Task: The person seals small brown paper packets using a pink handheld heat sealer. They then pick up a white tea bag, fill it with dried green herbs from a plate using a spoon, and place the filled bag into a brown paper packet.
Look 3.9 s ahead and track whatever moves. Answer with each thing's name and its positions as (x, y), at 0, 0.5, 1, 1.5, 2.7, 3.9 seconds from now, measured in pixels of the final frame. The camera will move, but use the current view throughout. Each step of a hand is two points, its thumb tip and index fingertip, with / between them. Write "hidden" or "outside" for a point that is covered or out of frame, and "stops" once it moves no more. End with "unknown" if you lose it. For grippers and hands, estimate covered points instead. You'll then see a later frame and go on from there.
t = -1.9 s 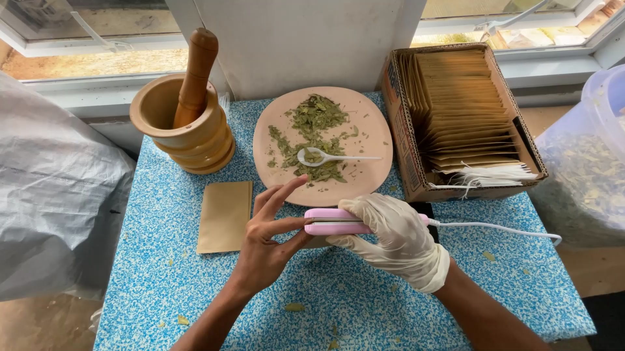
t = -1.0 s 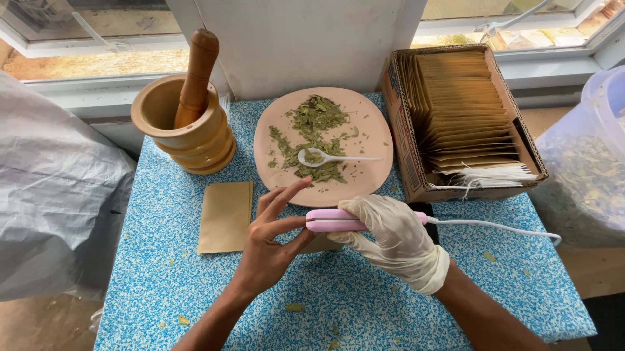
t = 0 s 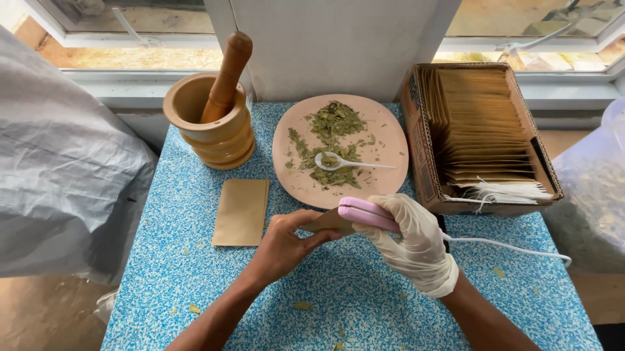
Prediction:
left hand: (336, 236)/(338, 225) (333, 230)/(334, 222) (334, 232)/(337, 218) (332, 234)/(335, 208) (339, 237)/(340, 225) (338, 237)/(338, 225)

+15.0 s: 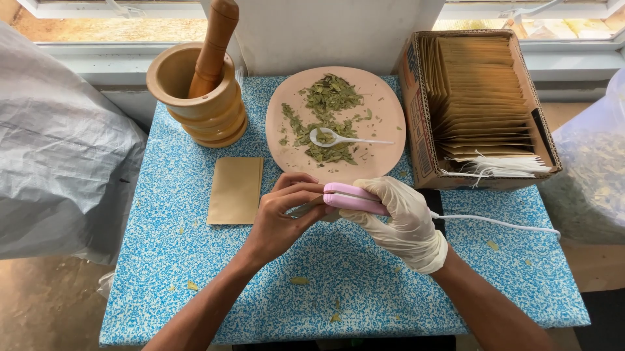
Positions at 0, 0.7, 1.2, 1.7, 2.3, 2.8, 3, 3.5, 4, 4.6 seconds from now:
pink handheld heat sealer: (373, 202) (373, 201) (373, 202) (372, 202) (372, 202) (372, 202) (371, 203) (368, 205) (369, 205) (397, 194)
left hand: (329, 208)/(332, 200) (329, 207)/(332, 201) (330, 208)/(332, 199) (330, 208)/(332, 200) (330, 208)/(332, 201) (334, 210)/(332, 182) (334, 219)/(335, 199) (328, 212)/(332, 204) stops
right hand: (342, 209)/(358, 188) (343, 209)/(358, 188) (344, 208)/(358, 188) (343, 207)/(358, 188) (342, 207)/(356, 188) (341, 209)/(357, 188) (343, 209)/(358, 188) (342, 214)/(356, 192) (341, 215)/(356, 193) (351, 202)/(382, 161)

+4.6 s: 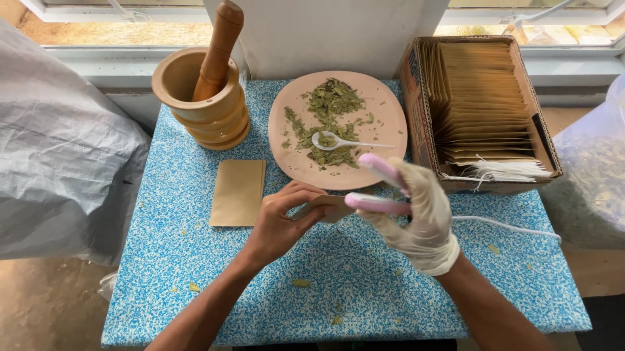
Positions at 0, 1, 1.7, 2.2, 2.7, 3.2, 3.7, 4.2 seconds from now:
pink handheld heat sealer: (398, 195) (499, 242) (503, 241) (513, 244) stops
small brown paper packet: (327, 208) (326, 196) (327, 197) (329, 200) (321, 196) (325, 194) (355, 182) (426, 129)
left hand: (327, 209)/(329, 204) (315, 201)/(317, 184) (318, 202)/(319, 187) (320, 203)/(322, 188) (321, 197)/(318, 191) (318, 191)/(317, 190) (337, 184)/(337, 182) (400, 134)/(398, 128)
right hand: (353, 203)/(383, 162) (465, 244)/(496, 204) (466, 246)/(500, 200) (422, 241)/(448, 204) (318, 217)/(321, 199) (328, 206)/(327, 199) (365, 201)/(364, 190) (437, 142)/(439, 103)

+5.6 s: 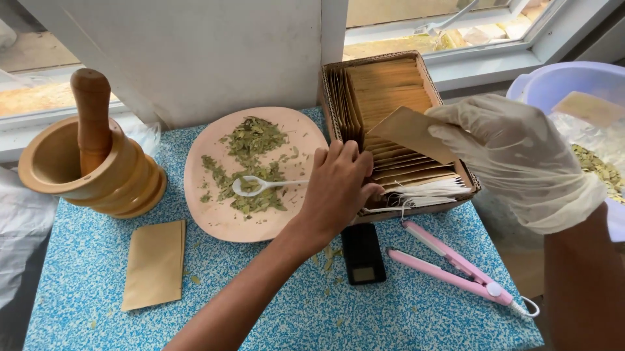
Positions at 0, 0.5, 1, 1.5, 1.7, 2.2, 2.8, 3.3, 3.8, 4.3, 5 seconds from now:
small brown paper packet: (415, 135) (416, 135) (411, 160) (397, 180) (394, 180) (391, 177) (391, 179) (395, 178) (401, 176) stops
left hand: (381, 194)/(364, 174) (378, 172)/(370, 171) (372, 165)/(368, 160) (378, 165)/(365, 158) (378, 165)/(365, 158) (377, 163)/(367, 164) (380, 169)/(370, 171) (388, 181)/(379, 178) (388, 186)/(382, 181) (387, 185)/(381, 182) (395, 204)/(386, 199)
right hand: (436, 132)/(427, 112) (451, 132)/(439, 118) (435, 156)/(426, 150) (422, 168)/(408, 160) (416, 160)/(413, 169) (406, 173)/(417, 176) (412, 177)/(420, 180) (413, 177)/(418, 181) (417, 174)/(418, 181) (416, 177)/(409, 174) (420, 193)/(415, 190)

